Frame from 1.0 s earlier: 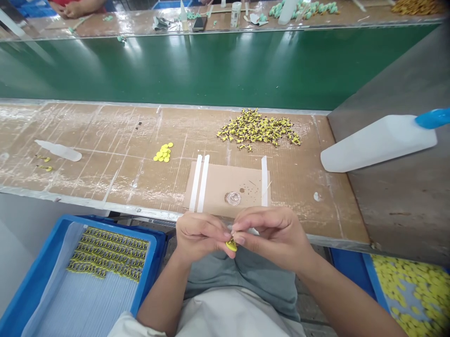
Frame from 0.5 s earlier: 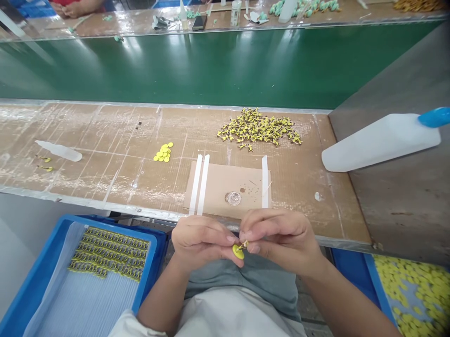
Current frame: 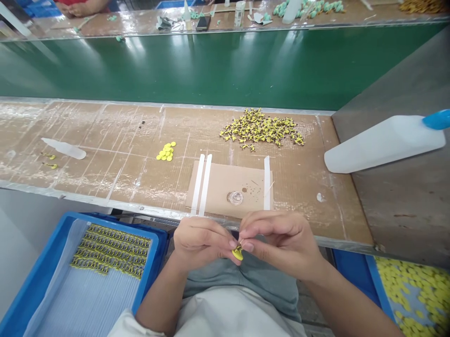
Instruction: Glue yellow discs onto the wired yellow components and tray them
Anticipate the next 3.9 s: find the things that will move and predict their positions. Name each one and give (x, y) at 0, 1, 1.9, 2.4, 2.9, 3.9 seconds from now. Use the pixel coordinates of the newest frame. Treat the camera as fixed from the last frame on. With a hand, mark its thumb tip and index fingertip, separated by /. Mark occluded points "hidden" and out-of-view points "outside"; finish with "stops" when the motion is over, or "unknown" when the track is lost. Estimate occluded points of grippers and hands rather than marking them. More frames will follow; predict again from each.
yellow-black figure on yellow disc: (238, 252) (219, 230) (128, 259) (109, 281) (112, 277) hidden
left hand: (237, 262)/(239, 247) (223, 244)/(219, 227) (129, 266)/(126, 261) (106, 284)/(105, 284) (109, 280)/(108, 280) (159, 160)/(158, 154)
right hand: (246, 246)/(243, 242) (225, 229)/(226, 222) (175, 236)/(179, 224) unknown

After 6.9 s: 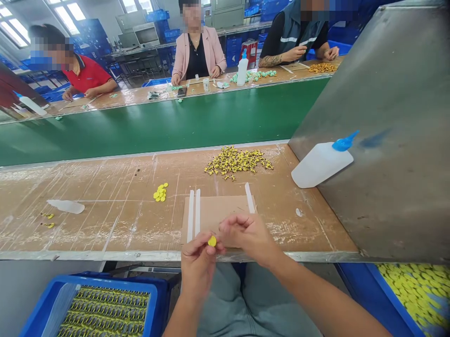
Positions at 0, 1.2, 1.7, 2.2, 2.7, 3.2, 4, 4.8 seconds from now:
yellow disc: (212, 242) (195, 209) (198, 210) (199, 210) stops
small yellow-black figure: hidden (240, 169) (239, 178) (235, 213) (229, 220) (228, 219) stops
left hand: (213, 248)/(207, 236) (196, 210)/(193, 204) (199, 215)/(194, 206) (199, 214)/(196, 206) (200, 215)/(198, 207) (201, 217)/(198, 207) (197, 214)/(198, 207) (197, 215)/(198, 207)
right hand: (226, 212)/(224, 221) (239, 170)/(239, 164) (239, 178)/(242, 173) (238, 211)/(238, 208) (234, 221)/(232, 218) (234, 222)/(231, 220) (233, 222)/(227, 216) (231, 224)/(225, 219)

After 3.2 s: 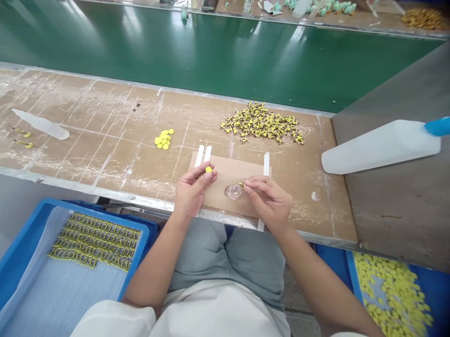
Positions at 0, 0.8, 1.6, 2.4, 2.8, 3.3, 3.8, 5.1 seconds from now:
yellow disc: (208, 169) (209, 170) (208, 170) (209, 170) (209, 171) (209, 170) (206, 172) (242, 206)
small yellow-black figure: (242, 184) (241, 185) (238, 186) (240, 185) (239, 186) (240, 186) (249, 184) (253, 204)
left hand: (211, 175)/(208, 164) (207, 171)/(208, 163) (207, 172)/(209, 163) (207, 172)/(209, 164) (208, 172)/(209, 164) (208, 172)/(209, 164) (206, 175)/(205, 166) (240, 207)/(241, 196)
right hand: (248, 189)/(245, 185) (247, 188)/(243, 181) (243, 190)/(240, 183) (247, 190)/(243, 181) (246, 191)/(241, 182) (245, 190)/(241, 182) (252, 182)/(253, 177) (261, 204)/(267, 198)

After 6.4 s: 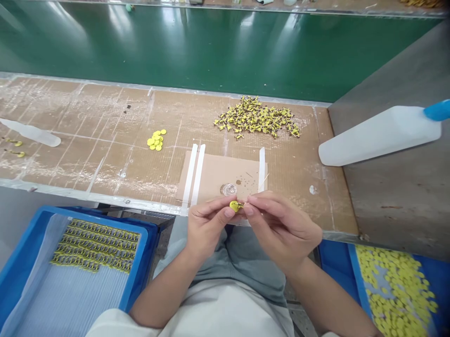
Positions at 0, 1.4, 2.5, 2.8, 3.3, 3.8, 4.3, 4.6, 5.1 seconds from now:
yellow disc: (234, 206) (234, 207) (239, 239) (243, 247) (246, 236) (248, 243) stops
small yellow-black figure: (241, 205) (238, 207) (243, 232) (247, 238) (247, 229) (248, 236) stops
left hand: (233, 209)/(233, 197) (234, 211)/(232, 200) (242, 248)/(239, 231) (244, 253)/(244, 238) (243, 241)/(246, 230) (239, 239)/(241, 240) (240, 240)/(243, 243) (243, 242)/(233, 240) (242, 243)/(246, 244)
right hand: (248, 208)/(250, 202) (245, 211)/(246, 205) (249, 236)/(250, 221) (252, 243)/(253, 232) (252, 235)/(251, 217) (250, 241)/(249, 225) (251, 239)/(247, 228) (251, 239)/(248, 228) (254, 240)/(250, 225)

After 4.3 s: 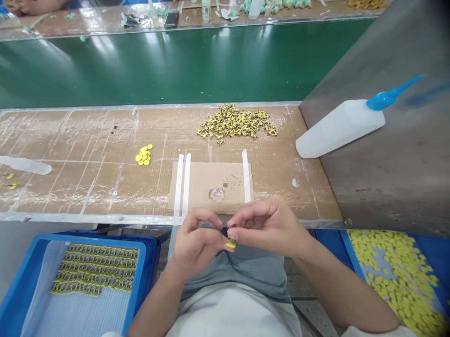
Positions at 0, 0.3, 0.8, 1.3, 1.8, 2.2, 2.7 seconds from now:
yellow disc: (231, 244) (231, 242) (231, 244) (224, 233) (226, 233) (224, 234) (205, 233)
small yellow-black figure: (231, 238) (231, 236) (230, 237) (224, 222) (226, 223) (224, 223) (209, 225)
left hand: (226, 241)/(226, 243) (229, 242)/(216, 241) (227, 243)/(227, 243) (220, 234)/(218, 231) (221, 233)/(222, 232) (219, 234)/(217, 234) (207, 243)/(202, 229)
right hand: (230, 238)/(228, 229) (231, 238)/(229, 229) (232, 239)/(229, 225) (239, 240)/(231, 238) (237, 234)/(235, 237) (233, 241)/(233, 232) (208, 233)/(207, 223)

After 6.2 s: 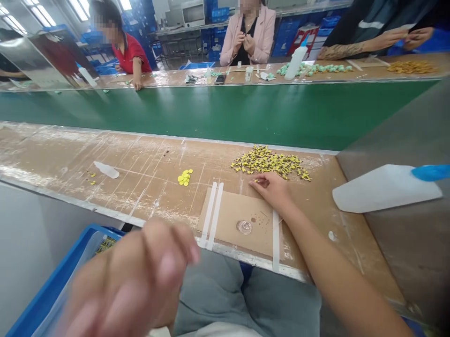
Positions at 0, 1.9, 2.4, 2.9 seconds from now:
small yellow-black figure: (258, 181) (266, 175) hidden hidden
right hand: (250, 182)/(253, 180) (254, 165)/(256, 174) unknown

